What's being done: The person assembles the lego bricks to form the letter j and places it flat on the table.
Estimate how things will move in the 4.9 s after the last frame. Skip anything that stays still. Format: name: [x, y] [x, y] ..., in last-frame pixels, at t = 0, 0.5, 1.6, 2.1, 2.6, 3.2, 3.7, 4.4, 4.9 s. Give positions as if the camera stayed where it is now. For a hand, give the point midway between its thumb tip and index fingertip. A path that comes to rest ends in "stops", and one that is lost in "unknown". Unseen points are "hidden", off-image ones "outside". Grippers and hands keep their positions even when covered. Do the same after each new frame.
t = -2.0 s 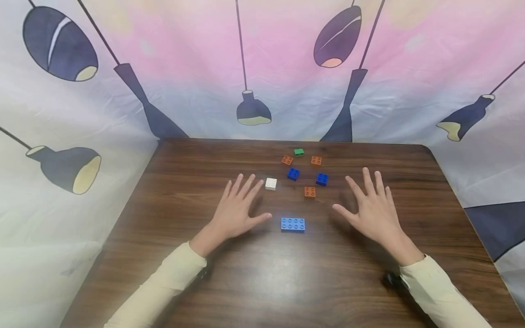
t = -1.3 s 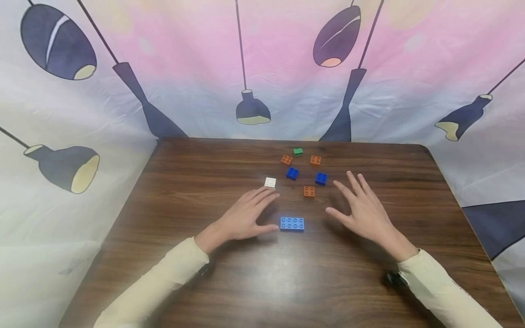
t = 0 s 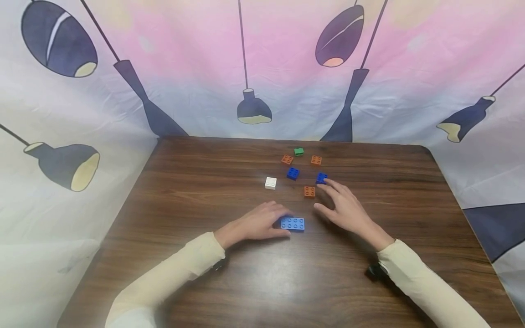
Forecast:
light blue long lego brick: [293, 223] [293, 223] [293, 216] [291, 210] stops
orange square lego piece: [309, 191] [309, 191] [309, 191] [310, 192] [310, 192] [310, 192] [308, 196] [305, 203] [305, 204]
left hand: [286, 225] [286, 224] [284, 215] [284, 211] stops
right hand: [310, 196] [307, 195] [304, 192] [304, 192] [304, 194] [304, 193] [301, 197] [299, 204] [298, 205]

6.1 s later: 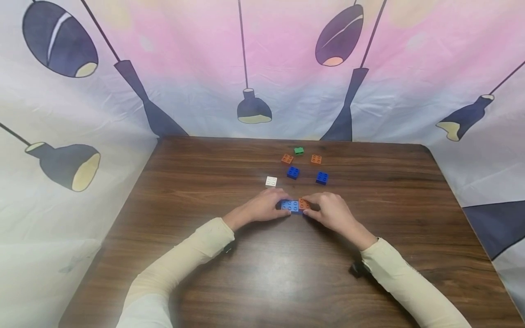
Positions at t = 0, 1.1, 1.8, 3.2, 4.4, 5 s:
white square lego piece: [272, 181] [272, 181] [272, 181] [270, 181] [278, 197] [280, 201]
left hand: [285, 207] [285, 207] [274, 184] [266, 183] [275, 200] [277, 204]

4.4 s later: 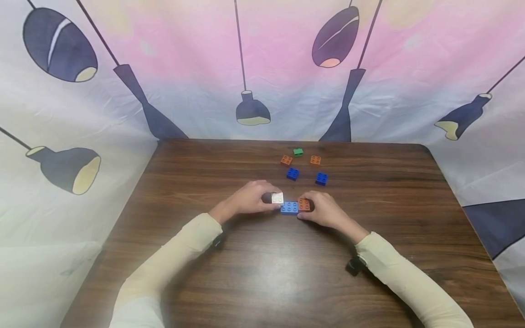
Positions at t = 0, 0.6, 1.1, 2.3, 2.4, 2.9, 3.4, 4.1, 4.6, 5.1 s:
white square lego piece: [277, 198] [279, 202] [281, 204] [281, 204] [281, 204] [281, 204] stops
left hand: [274, 201] [277, 205] [278, 207] [277, 207] [277, 207] [283, 205] [293, 208] stops
right hand: [292, 209] [292, 209] [292, 208] [292, 209] [292, 209] [292, 208] [302, 207] [314, 190] [318, 177] [319, 175]

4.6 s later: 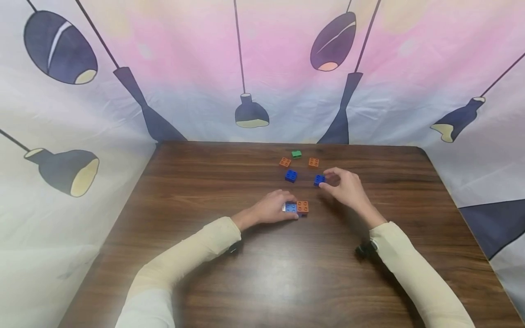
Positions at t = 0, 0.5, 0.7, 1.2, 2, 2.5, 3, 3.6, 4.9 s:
dark blue square lego brick: [320, 180] [320, 180] [320, 181] [320, 181] [322, 180] [319, 183] [315, 191] [307, 200] [304, 203]
right hand: [317, 179] [317, 177] [316, 178] [314, 179] [316, 180] [312, 183] [308, 192] [300, 202] [296, 204]

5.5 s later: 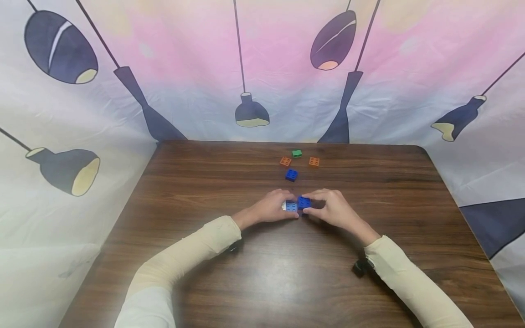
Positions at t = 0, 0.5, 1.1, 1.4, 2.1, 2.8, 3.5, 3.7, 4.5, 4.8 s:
right hand: [297, 203] [296, 204] [296, 204] [296, 205] [306, 199] [308, 176] [311, 162] stops

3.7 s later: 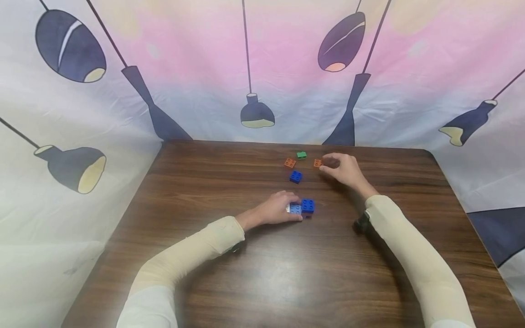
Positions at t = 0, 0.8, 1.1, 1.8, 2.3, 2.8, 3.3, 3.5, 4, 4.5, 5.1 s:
orange square lego piece: [318, 163] [319, 163] [319, 163] [321, 162] [320, 162] [318, 169] [317, 177] [315, 183] [311, 195] [309, 199] [309, 202]
right hand: [316, 163] [313, 163] [312, 164] [314, 163] [313, 163] [310, 169] [309, 178] [308, 185] [303, 197] [302, 201] [301, 203]

